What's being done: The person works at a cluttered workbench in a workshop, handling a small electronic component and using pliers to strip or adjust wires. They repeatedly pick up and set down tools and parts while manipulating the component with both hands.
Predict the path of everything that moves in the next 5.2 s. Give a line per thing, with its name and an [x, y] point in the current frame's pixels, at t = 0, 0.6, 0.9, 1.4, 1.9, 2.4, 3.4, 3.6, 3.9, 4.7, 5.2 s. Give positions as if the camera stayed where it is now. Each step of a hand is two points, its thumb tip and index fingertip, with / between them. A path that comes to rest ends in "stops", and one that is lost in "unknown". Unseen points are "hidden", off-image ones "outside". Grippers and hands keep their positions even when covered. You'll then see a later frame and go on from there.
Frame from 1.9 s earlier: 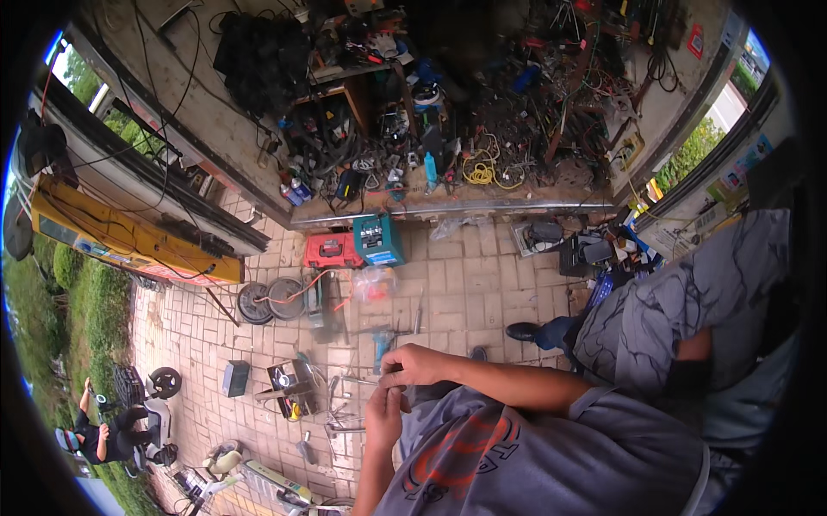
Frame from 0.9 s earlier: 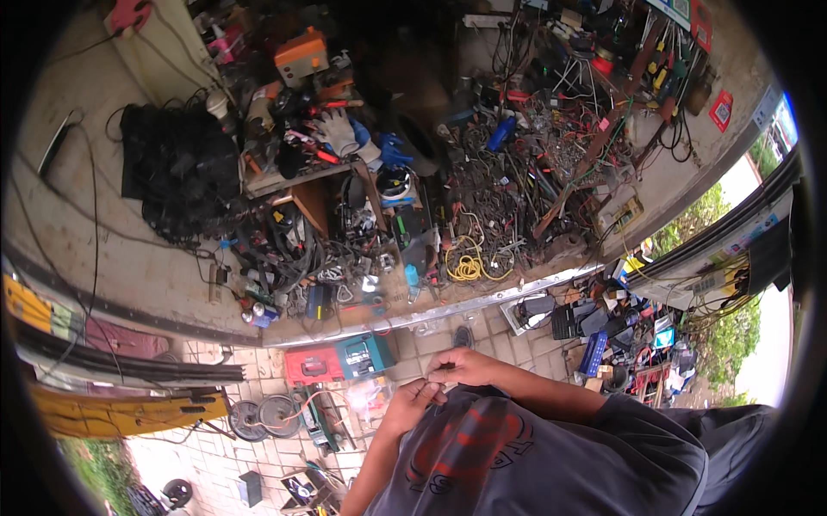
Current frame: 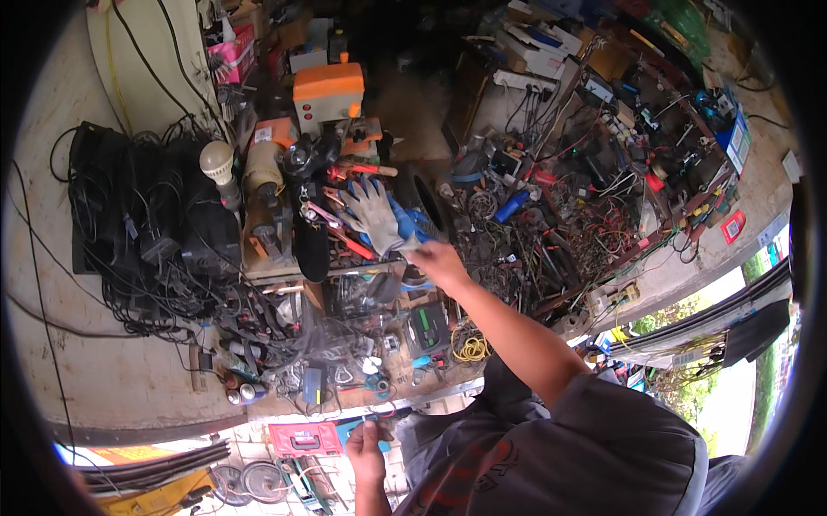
grey and blue work gloves: [377, 217] [382, 222] [375, 217] [452, 260] [416, 256] stops
small round headlight: [301, 157] [301, 157] [301, 157] [301, 157] [301, 157] [301, 157] [325, 42] [317, 67] stops
round black plastic housing with green sticker: [326, 144] [326, 144] [326, 144] [326, 144] [326, 144] [326, 144] [326, 144] [326, 144] [326, 144] [324, 123] [334, 102]
left hand: [368, 423]/[385, 429] [336, 421]/[355, 426] [331, 389]/[353, 398] [370, 342]/[384, 354] [363, 357]/[377, 365] [357, 338]/[372, 346] [354, 357]/[370, 363] [349, 362]/[365, 365] [348, 365]/[364, 368] [344, 359]/[357, 359] [348, 347]/[362, 355]
right hand: [408, 258]/[415, 260] [399, 219]/[409, 208] [387, 213]/[393, 208] [467, 267]/[467, 263] [429, 266]/[429, 264] [372, 184]/[374, 180] [337, 39]/[338, 47] [320, 66]/[322, 78] [321, 70]/[321, 86] [327, 128]/[333, 129] [340, 117]/[347, 96]

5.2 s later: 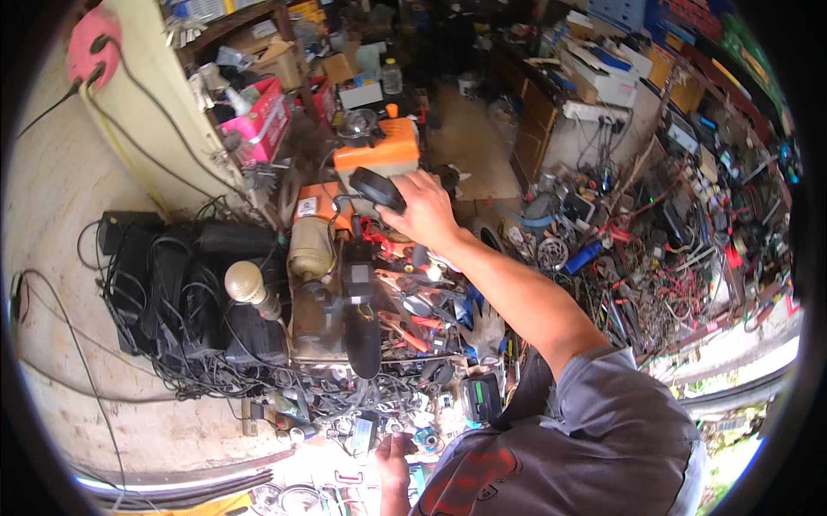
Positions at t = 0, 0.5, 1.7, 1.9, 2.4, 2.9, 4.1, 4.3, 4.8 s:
round black plastic housing with green sticker: [379, 190] [369, 176] [594, 256] [577, 282] [527, 327] [495, 344] [512, 370] [496, 394] [531, 403]
black scooter tire: [488, 239] [488, 239] [488, 239] [488, 239] [488, 239] [501, 249] [628, 379] [583, 474] outside
left hand: [395, 434]/[408, 440] [402, 428]/[413, 434] [376, 397]/[388, 408] [434, 354]/[443, 365] [500, 340]/[503, 344] [513, 368]/[516, 375] [508, 385]/[500, 396] [482, 407]/[474, 416] [522, 416]/[511, 422]
right hand: [387, 209]/[393, 182] [377, 197]/[386, 166] [613, 266]/[607, 271] [595, 284]/[592, 286] [546, 319]/[540, 316] [474, 270]/[486, 267] [603, 385]/[606, 379] [573, 460]/[569, 466] [532, 506]/[519, 509]

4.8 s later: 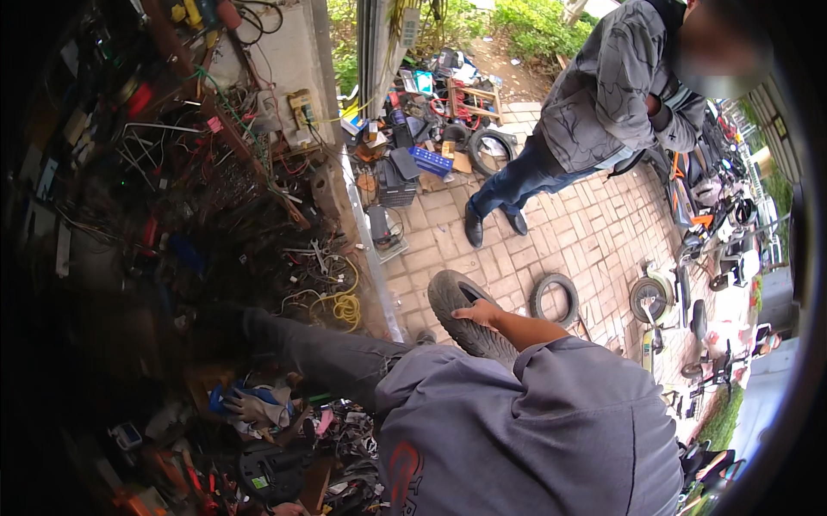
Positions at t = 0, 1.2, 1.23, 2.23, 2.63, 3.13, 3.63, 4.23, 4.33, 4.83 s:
round black plastic housing with green sticker: [274, 471] [285, 478] [289, 480] [201, 461] [139, 393] [194, 400] [203, 403] stops
black scooter tire: [473, 316] [485, 187] [485, 187] hidden hidden hidden hidden hidden hidden hidden
left hand: outside/[289, 509] outside outside [229, 500]/[244, 488] [196, 474]/[198, 461] [258, 459]/[267, 449] [266, 462]/[271, 452] [320, 497]/[323, 483] [322, 501]/[325, 485] [290, 459]/[297, 446]
right hand: [455, 314]/[462, 316] [433, 181]/[449, 191] [412, 205]/[429, 209] [199, 433]/[202, 425] [137, 371]/[147, 378] [186, 386]/[197, 386] [177, 398]/[177, 383] unknown

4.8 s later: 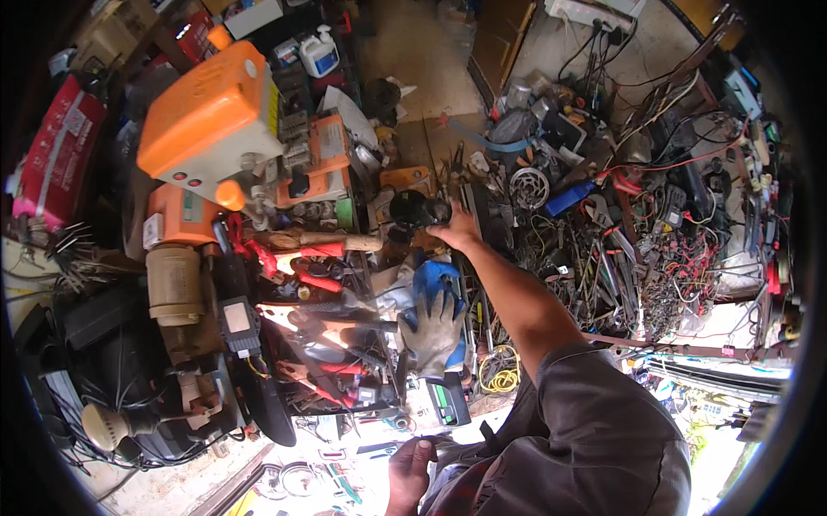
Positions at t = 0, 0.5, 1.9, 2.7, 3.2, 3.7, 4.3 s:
small round headlight: [429, 214] [417, 241] hidden hidden hidden hidden hidden
long black fender with wired box: [252, 361] [252, 361] [273, 386] [302, 447] [316, 463] [345, 444] [590, 217]
left hand: [425, 441]/[439, 442] [431, 429]/[443, 430] [299, 439]/[313, 448] [333, 490]/[343, 492] [338, 498]/[353, 496] [370, 502]/[381, 498] [340, 420]/[343, 409]
right hand: [430, 229]/[454, 196] [429, 260]/[441, 224] [297, 417]/[312, 391] [240, 490]/[234, 468] outside [387, 486]/[400, 478] [603, 287]/[600, 253]

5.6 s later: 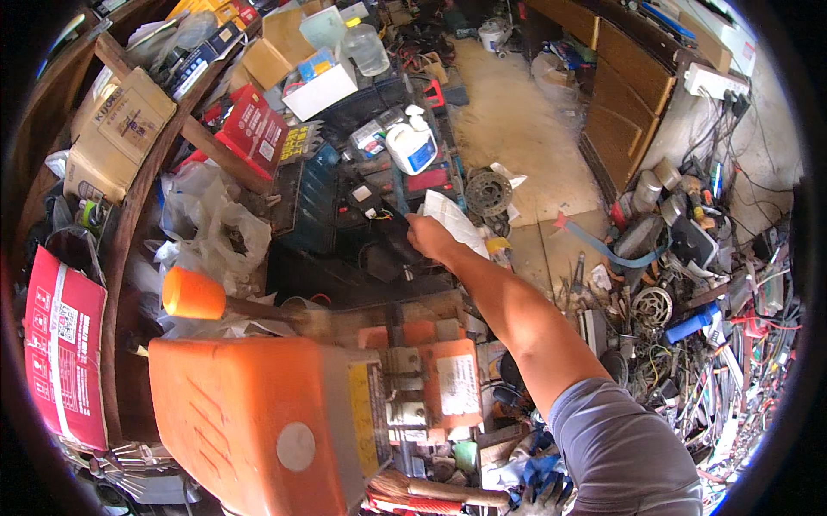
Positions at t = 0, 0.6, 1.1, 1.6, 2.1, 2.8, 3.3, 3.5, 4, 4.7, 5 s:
left hand: outside outside/[398, 510] outside/[402, 509] outside outside unknown
right hand: [409, 233]/[411, 227] [398, 237]/[399, 232] [395, 247]/[398, 249] [524, 253]/[509, 251] unknown

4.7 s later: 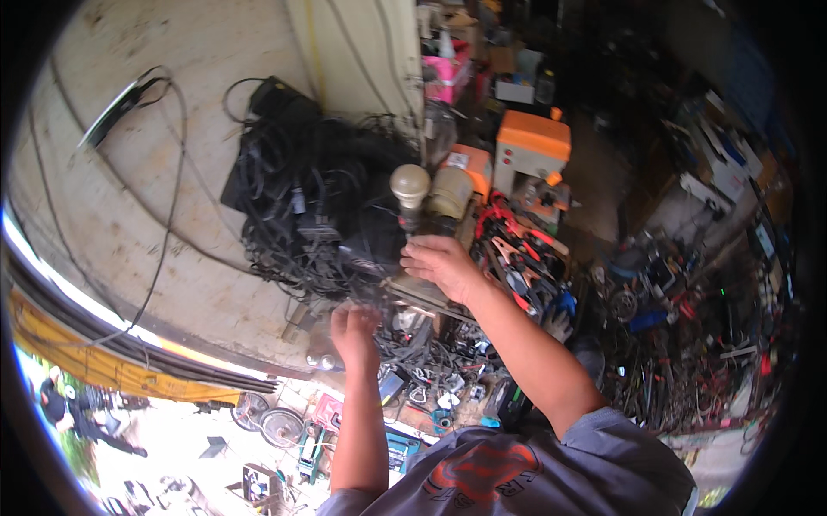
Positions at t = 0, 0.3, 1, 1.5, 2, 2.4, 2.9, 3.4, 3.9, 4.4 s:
left hand: [355, 307]/[355, 305] [315, 280]/[314, 280] [302, 231]/[311, 252] [300, 205]/[305, 226] [312, 207]/[314, 227] [297, 244]/[306, 253] [314, 253]/[316, 273] [300, 243]/[318, 254] [320, 280]/[318, 278] [373, 252]/[359, 231]
right hand: [412, 251]/[414, 255] [387, 254]/[400, 261] [376, 257]/[394, 259] [384, 251]/[398, 258] [367, 246]/[406, 235] [367, 244]/[402, 227] [383, 221]/[414, 209] [367, 231]/[401, 215] [350, 234]/[393, 215] [397, 227]/[424, 233]

